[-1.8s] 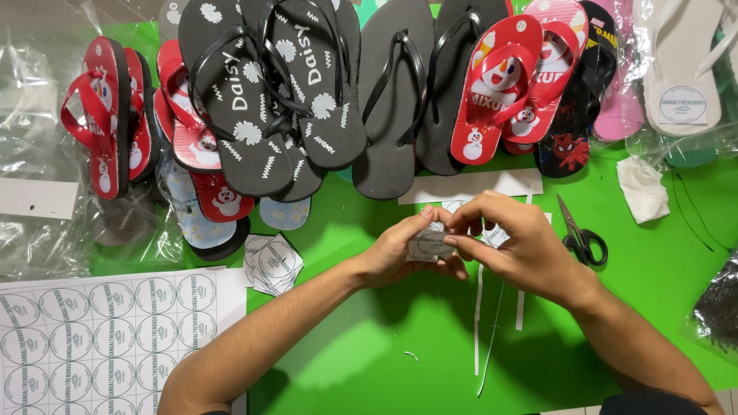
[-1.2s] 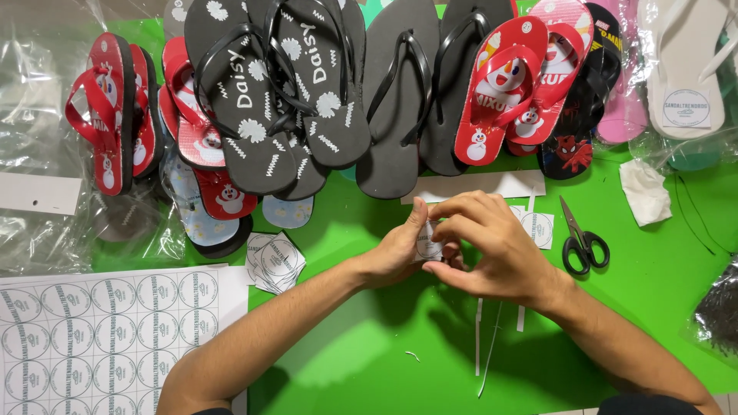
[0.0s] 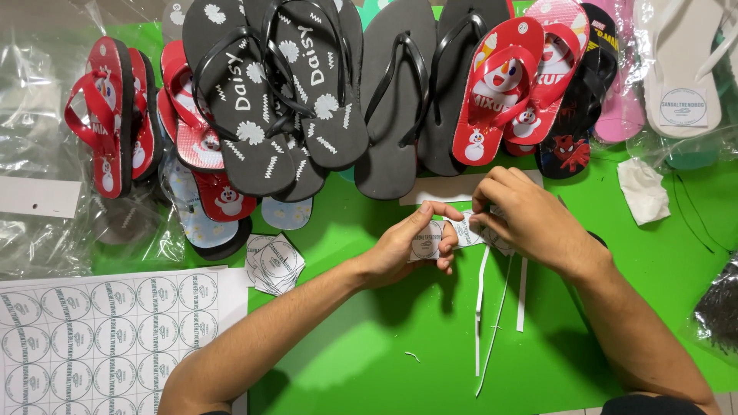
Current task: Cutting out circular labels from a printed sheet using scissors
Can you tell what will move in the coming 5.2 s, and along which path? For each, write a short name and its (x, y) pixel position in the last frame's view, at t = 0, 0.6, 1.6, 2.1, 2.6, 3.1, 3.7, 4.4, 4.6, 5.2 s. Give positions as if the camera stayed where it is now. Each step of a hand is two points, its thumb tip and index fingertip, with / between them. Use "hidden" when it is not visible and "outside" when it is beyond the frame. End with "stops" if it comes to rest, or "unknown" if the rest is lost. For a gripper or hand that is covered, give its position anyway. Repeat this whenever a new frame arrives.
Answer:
left hand: (429, 203)/(461, 215) (432, 204)/(461, 228) (439, 210)/(460, 236) (430, 212)/(465, 232) (423, 201)/(454, 201) (441, 208)/(459, 227) (437, 205)/(459, 229) (430, 202)/(458, 224) (415, 196)/(459, 217) (422, 204)/(454, 200)
right hand: (473, 223)/(483, 210) (471, 228)/(479, 217) (437, 254)/(438, 235) (426, 246)/(439, 233) (419, 255)/(424, 244) (537, 244)/(532, 217) (542, 228)/(537, 223) (453, 240)/(450, 229) (444, 233)/(447, 227) (426, 250)/(432, 242)

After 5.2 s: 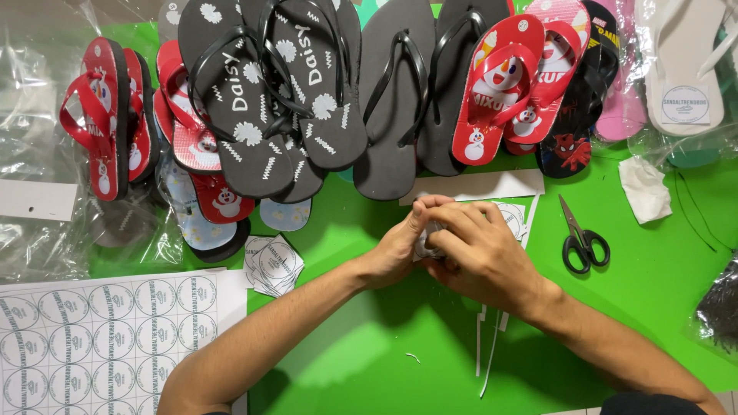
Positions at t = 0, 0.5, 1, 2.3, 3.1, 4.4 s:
left hand: (422, 204)/(454, 200) (428, 197)/(458, 220) (430, 199)/(459, 225) (440, 209)/(459, 232) (446, 210)/(464, 229) (427, 191)/(457, 208)
right hand: (426, 251)/(432, 242) (514, 242)/(512, 211) (527, 231)/(528, 220) (507, 209)/(500, 200) (515, 231)/(523, 213) (443, 239)/(446, 201)

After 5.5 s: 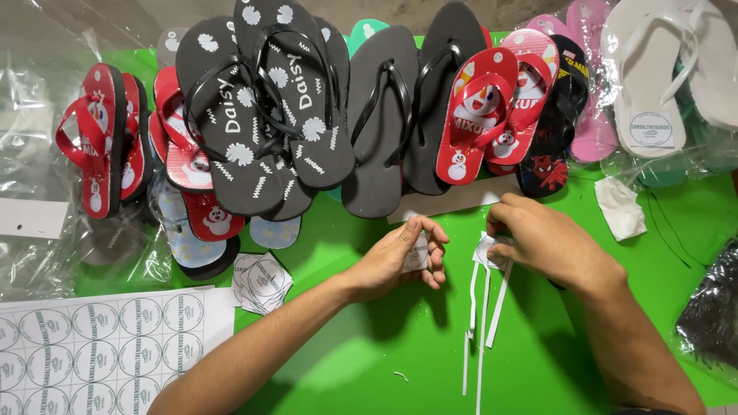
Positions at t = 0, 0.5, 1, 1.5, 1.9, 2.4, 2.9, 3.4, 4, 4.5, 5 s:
stack of cut paper labels: (416, 252) (416, 254) (419, 255) (417, 254) (419, 254) (423, 260) (416, 261) (419, 255) (410, 260) (431, 262) (430, 262)
square printed paper label: (490, 252) (490, 255) (489, 250) (490, 249) (493, 254) (476, 245) hidden hidden hidden hidden hidden
left hand: (418, 220)/(442, 242) (415, 216)/(446, 237) (418, 216)/(450, 240) (419, 216)/(449, 240) (417, 217)/(446, 241) (427, 228)/(445, 253) (411, 215)/(448, 240) (417, 218)/(442, 241) (402, 217)/(440, 218) (448, 252)/(451, 223) (425, 276)/(429, 242)
right hand: (490, 258)/(496, 236) (493, 255)/(488, 239) (489, 256)/(489, 225) (490, 251)/(489, 220) (502, 257)/(498, 238) (491, 251)/(488, 239) (428, 259)/(430, 252) (424, 254)/(428, 245) (405, 272)/(407, 262) (415, 275)/(429, 268) (421, 271)/(438, 282)

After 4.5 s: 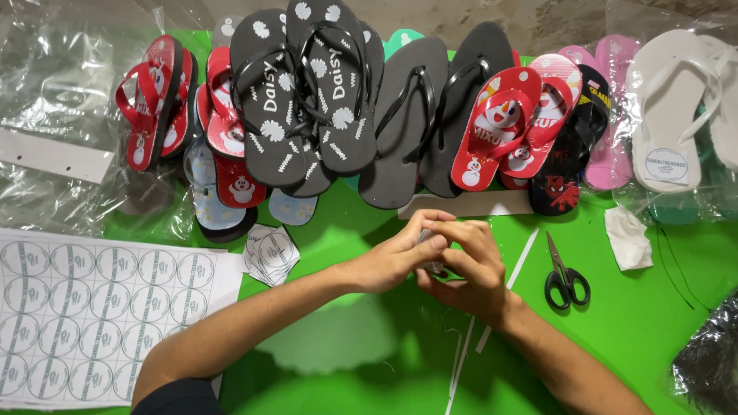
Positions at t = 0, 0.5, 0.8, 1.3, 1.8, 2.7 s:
stack of cut paper labels: (432, 251) (431, 251) (396, 277) (257, 246) (294, 288) (292, 283)
left hand: (449, 241)/(456, 220) (425, 263)/(433, 233) (385, 279)/(381, 271) (240, 253)/(245, 252) (282, 294)/(282, 287) (276, 290)/(282, 276)
right hand: (415, 263)/(430, 257) (422, 258)/(436, 269) (387, 302)/(408, 278) (518, 267)/(543, 251) (519, 271)/(540, 252) (517, 273)/(528, 254)

